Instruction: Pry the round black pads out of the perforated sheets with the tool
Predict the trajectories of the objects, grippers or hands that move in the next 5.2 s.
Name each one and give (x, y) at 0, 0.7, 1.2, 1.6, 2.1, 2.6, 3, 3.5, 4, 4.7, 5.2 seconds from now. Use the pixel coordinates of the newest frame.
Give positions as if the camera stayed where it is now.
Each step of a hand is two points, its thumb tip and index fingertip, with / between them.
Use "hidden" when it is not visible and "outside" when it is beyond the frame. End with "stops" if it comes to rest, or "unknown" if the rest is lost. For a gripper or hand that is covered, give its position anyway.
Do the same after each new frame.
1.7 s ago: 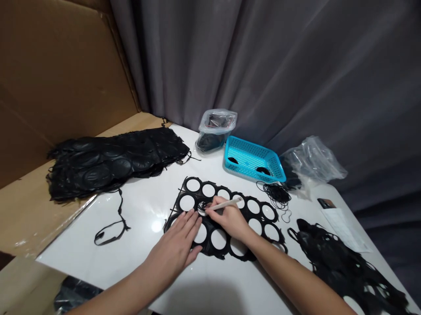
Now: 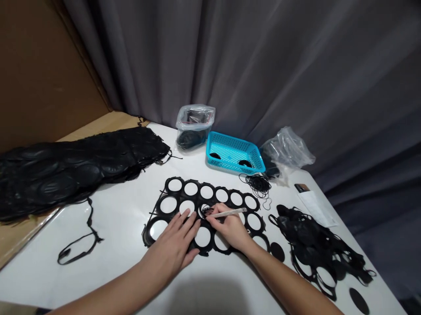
white pen-shaped prying tool: (228, 213) (221, 228) (248, 181) (256, 196) (268, 198) (275, 210) (250, 206) (246, 211) (230, 214) (221, 250) (236, 191)
bunch of black rubber rings: (207, 211) (207, 212) (231, 185) (229, 211) (248, 201) (258, 208) hidden hidden hidden (215, 228) (203, 230)
left hand: (197, 245)/(202, 222) (194, 245)/(202, 224) (198, 241)/(204, 219) (228, 216)/(237, 190) (232, 200)/(234, 190) (204, 201)/(213, 185) (210, 234)/(223, 219) (210, 236)/(221, 219) (193, 277)/(198, 250) (198, 281)/(204, 253) (195, 281)/(203, 256)
right hand: (209, 216)/(214, 221) (207, 223)/(208, 229) (233, 185)/(237, 190) (237, 215)/(246, 211) (258, 205)/(260, 206) (265, 208)/(267, 210) (233, 208)/(238, 213) (227, 213)/(231, 217) (211, 222)/(217, 225) (204, 251)/(204, 256) (221, 193)/(225, 199)

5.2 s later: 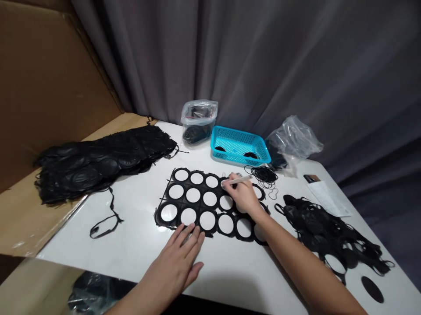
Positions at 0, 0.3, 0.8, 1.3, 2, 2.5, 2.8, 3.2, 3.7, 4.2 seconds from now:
white pen-shaped prying tool: (238, 179) (206, 213) (203, 231) (216, 172) (185, 216) (193, 185) (206, 184) (226, 188) (248, 182) (235, 180)
bunch of black rubber rings: (208, 214) (201, 215) (190, 215) (181, 215) (168, 215) (190, 172) (191, 198) (204, 210) (222, 191) (212, 187)
left hand: (201, 258)/(208, 237) (190, 255)/(188, 230) (186, 254)/(189, 232) (182, 254)/(187, 233) (170, 251)/(174, 232) (169, 250)/(175, 233) (167, 242)/(175, 228) (201, 221)/(212, 182) (221, 190)/(222, 169) (210, 177)/(207, 163)
right hand: (224, 182)/(228, 187) (191, 221)/(195, 226) (189, 233)/(187, 236) (202, 176)/(207, 181) (170, 225)/(173, 229) (187, 183)/(186, 188) (192, 194)/(202, 194) (208, 205)/(215, 202) (232, 188)/(234, 188) (222, 189)/(227, 189)

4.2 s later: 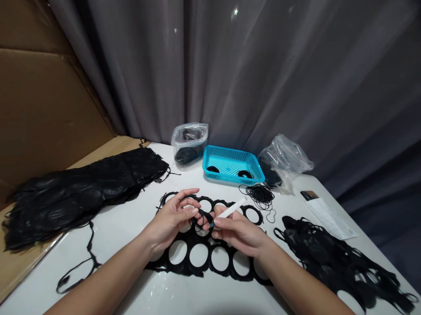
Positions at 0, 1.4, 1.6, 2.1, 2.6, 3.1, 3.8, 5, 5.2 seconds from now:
white pen-shaped prying tool: (228, 212) (218, 150) (212, 165) (185, 198) (184, 198) (210, 170) (202, 200) (219, 201) (218, 203)
bunch of black rubber rings: (205, 220) (211, 168) stops
left hand: (201, 210)/(199, 191) (165, 207)/(166, 191) (168, 220)/(169, 205) (175, 234)/(175, 220) (176, 234)/(177, 220) (175, 235)/(177, 221) (185, 235)/(188, 215) (201, 233)/(203, 214) (200, 233)/(204, 214)
right hand: (214, 225)/(221, 221) (210, 163)/(210, 165) (199, 176)/(199, 179) (173, 206)/(174, 208) (173, 207)/(175, 209) (201, 172)/(198, 175) (190, 209)/(192, 211) (207, 208)/(206, 211) (207, 210)/(206, 212)

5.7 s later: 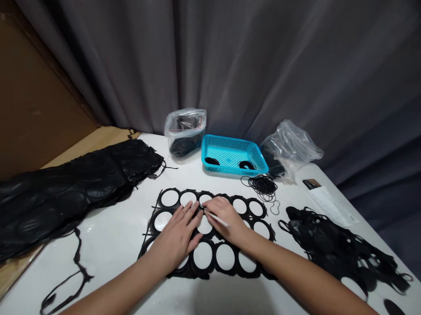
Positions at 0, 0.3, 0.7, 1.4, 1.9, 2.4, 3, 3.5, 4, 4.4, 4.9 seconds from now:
white pen-shaped prying tool: (216, 218) (252, 184) (289, 181) (240, 199) (276, 181) (256, 202) (256, 202) (264, 191) (274, 200) (276, 199) (274, 205)
left hand: (201, 231)/(205, 212) (201, 231)/(204, 212) (205, 228)/(207, 209) (215, 229)/(222, 212) (216, 227)/(221, 213) (231, 230)/(239, 213) (230, 229)/(239, 213) (230, 227)/(239, 213) (247, 227)/(255, 212) (246, 229)/(257, 213) (246, 229)/(259, 214)
right hand: (206, 213)/(203, 215) (238, 183)/(235, 186) (270, 180)/(273, 185) (225, 206)/(229, 209) (261, 181)/(257, 183) (242, 207)/(242, 209) (242, 206)/(243, 209) (262, 189)/(258, 192) (258, 204)/(259, 206) (260, 205)/(261, 207) (259, 208)/(262, 212)

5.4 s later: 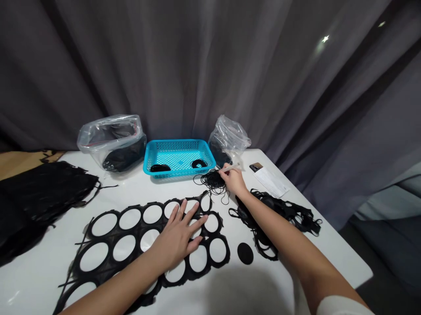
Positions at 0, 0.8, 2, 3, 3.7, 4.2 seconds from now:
white pen-shaped prying tool: (231, 168) (243, 198) (226, 232) (243, 257) (264, 206) (223, 258)
left hand: (199, 234)/(209, 216) (205, 267)/(212, 240) (212, 266)/(217, 240) (207, 292)/(222, 269) (206, 295)/(221, 274) (190, 313)/(199, 283)
right hand: (221, 171)/(222, 175) (225, 204)/(228, 206) (222, 222)/(219, 223) (226, 264)/(227, 268) (249, 204)/(248, 209) (204, 271)/(211, 276)

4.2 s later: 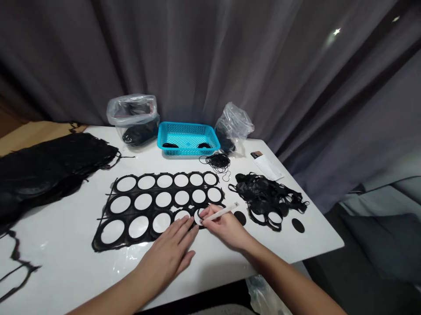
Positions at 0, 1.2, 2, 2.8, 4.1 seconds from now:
white pen-shaped prying tool: (220, 213) (230, 177) (212, 192) (231, 160) (206, 181)
left hand: (191, 248)/(199, 229) (188, 247)/(200, 229) (195, 231)/(198, 209) (190, 234)/(197, 212) (176, 232)/(181, 212)
right hand: (204, 220)/(209, 223) (217, 179)/(221, 183) (199, 200)/(203, 202) (216, 164)/(219, 168) (203, 175)/(201, 180)

